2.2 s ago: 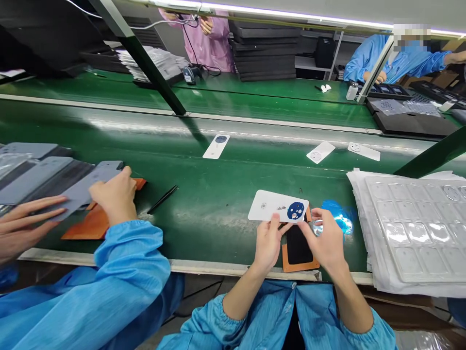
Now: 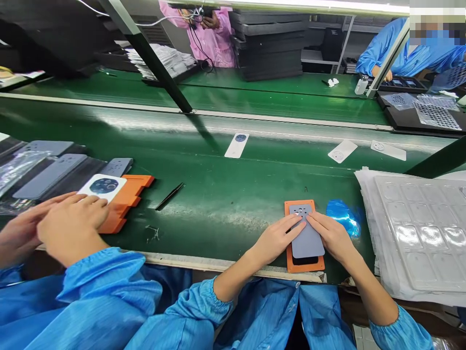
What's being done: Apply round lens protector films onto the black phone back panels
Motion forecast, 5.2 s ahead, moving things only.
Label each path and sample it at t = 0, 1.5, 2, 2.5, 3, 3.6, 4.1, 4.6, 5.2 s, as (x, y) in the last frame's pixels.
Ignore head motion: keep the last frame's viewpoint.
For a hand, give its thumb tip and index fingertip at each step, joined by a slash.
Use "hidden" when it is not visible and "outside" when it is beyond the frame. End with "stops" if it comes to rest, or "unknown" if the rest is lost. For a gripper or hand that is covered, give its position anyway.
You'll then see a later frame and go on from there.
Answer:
white phone back panel: (306, 231) (307, 235) (321, 227) (345, 235) (272, 215) (253, 240) (251, 248) (228, 303) (306, 245)
left hand: (294, 233)/(308, 225) (291, 237)/(299, 225) (297, 227)/(299, 212) (312, 240)/(313, 244) (308, 242)/(304, 236) (301, 271)/(289, 256) (300, 275)/(288, 262) (279, 279)/(282, 289) (305, 241)/(301, 228)
right hand: (316, 228)/(304, 219) (315, 240)/(305, 223) (321, 235)/(314, 226) (336, 241)/(336, 237) (310, 241)/(308, 237) (306, 261)/(294, 262) (307, 266)/(296, 266) (309, 290)/(296, 292) (323, 253)/(326, 258)

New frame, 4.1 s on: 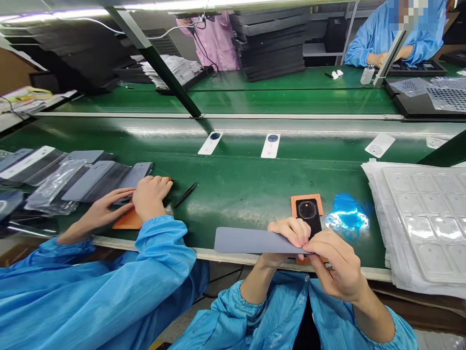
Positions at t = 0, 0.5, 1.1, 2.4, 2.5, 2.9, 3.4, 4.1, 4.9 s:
white phone back panel: (261, 241) (244, 282) (316, 236) (300, 220) (284, 236) (280, 238) (368, 257) (364, 186) (364, 148)
white phone back panel: (271, 145) (271, 145) (271, 145) (271, 145) (271, 145) (271, 145) (271, 145) (271, 145) (309, 144)
left hand: (304, 262)/(294, 251) (284, 265)/(289, 276) (311, 233)/(307, 220) (312, 244)/(305, 224) (312, 251)/(309, 243) (310, 248)/(309, 243) (331, 249)/(333, 247) (313, 198)/(308, 187) (311, 156)/(296, 140)
right hand: (312, 255)/(301, 253) (314, 276)/(301, 276) (330, 245)/(333, 250) (330, 248)/(330, 252) (326, 254)/(321, 256) (323, 249)/(316, 250) (329, 249)/(338, 242) (337, 188)/(343, 180) (460, 199)/(459, 197)

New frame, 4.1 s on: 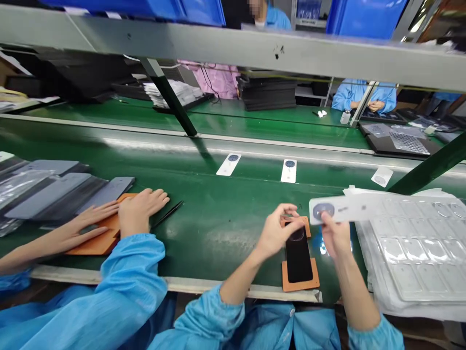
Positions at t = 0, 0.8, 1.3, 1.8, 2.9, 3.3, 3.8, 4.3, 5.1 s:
white phone back panel: (345, 208) (347, 176) stops
white phone back panel: (289, 170) (298, 169) (300, 167) (275, 177) (245, 216) (266, 216) (283, 228) (291, 231) (270, 215)
round lens cover: hidden hidden hidden (396, 222) (294, 230) stops
round blue film: hidden hidden hidden (285, 184) (264, 223) (285, 223) hidden hidden (325, 225)
left hand: (302, 218)/(298, 209) (300, 179)/(286, 164) (293, 156)/(287, 157) (275, 169)/(274, 171) (259, 216)/(254, 211) (277, 218)/(278, 225) (288, 229)/(296, 224) (295, 236)/(301, 221) (270, 213)/(273, 210)
right hand: (322, 209)/(327, 203) (420, 220)/(419, 219) unknown

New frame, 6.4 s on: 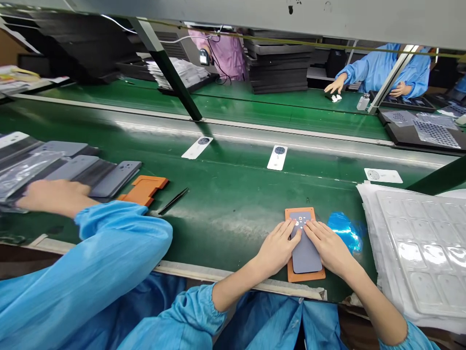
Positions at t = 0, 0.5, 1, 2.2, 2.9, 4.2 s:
white phone back panel: (305, 242) (305, 249) (306, 248) (347, 250) (333, 264) (336, 263)
left hand: (291, 243)/(299, 232) (289, 248)/(300, 236) (291, 251)/(302, 237) (315, 252)/(319, 252) (320, 266)/(313, 260) (324, 276)/(317, 261)
right hand: (316, 242)/(303, 229) (316, 253)/(303, 233) (316, 255)/(306, 234) (337, 254)/(329, 251) (328, 271)/(325, 267) (332, 273)/(333, 266)

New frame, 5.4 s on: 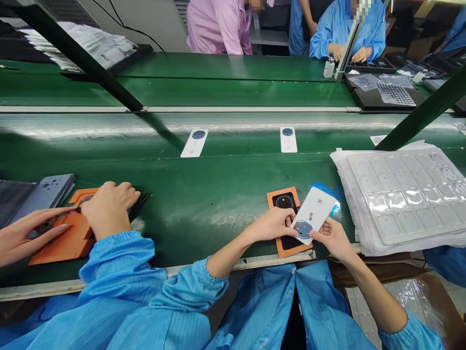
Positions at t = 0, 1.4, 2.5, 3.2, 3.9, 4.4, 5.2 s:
white phone back panel: (313, 214) (344, 140) stops
white phone back panel: (288, 140) (288, 140) (278, 186) (274, 204) (299, 214) (294, 215) (284, 217)
left hand: (300, 236)/(295, 228) (295, 216)/(284, 191) (273, 193)/(272, 189) (287, 205)/(289, 200) (300, 215)/(299, 197) unknown

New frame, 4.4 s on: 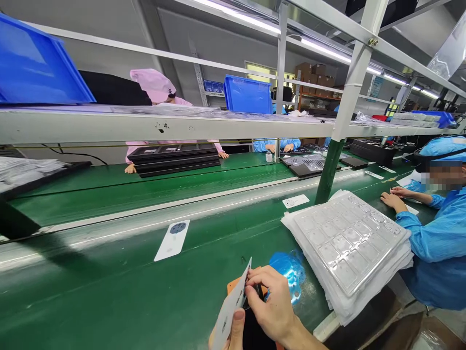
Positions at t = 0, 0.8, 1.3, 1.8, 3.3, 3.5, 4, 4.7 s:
white phone back panel: (232, 304) (228, 314) (229, 313) (224, 303) (234, 304) (237, 305) (233, 301) (229, 294)
right hand: (250, 288)/(243, 291) (250, 289)/(245, 290) (248, 285)/(242, 288) (252, 289)/(243, 288) (253, 306)/(242, 315) (250, 308)/(242, 315) (249, 304)/(237, 307) (251, 304)/(251, 307)

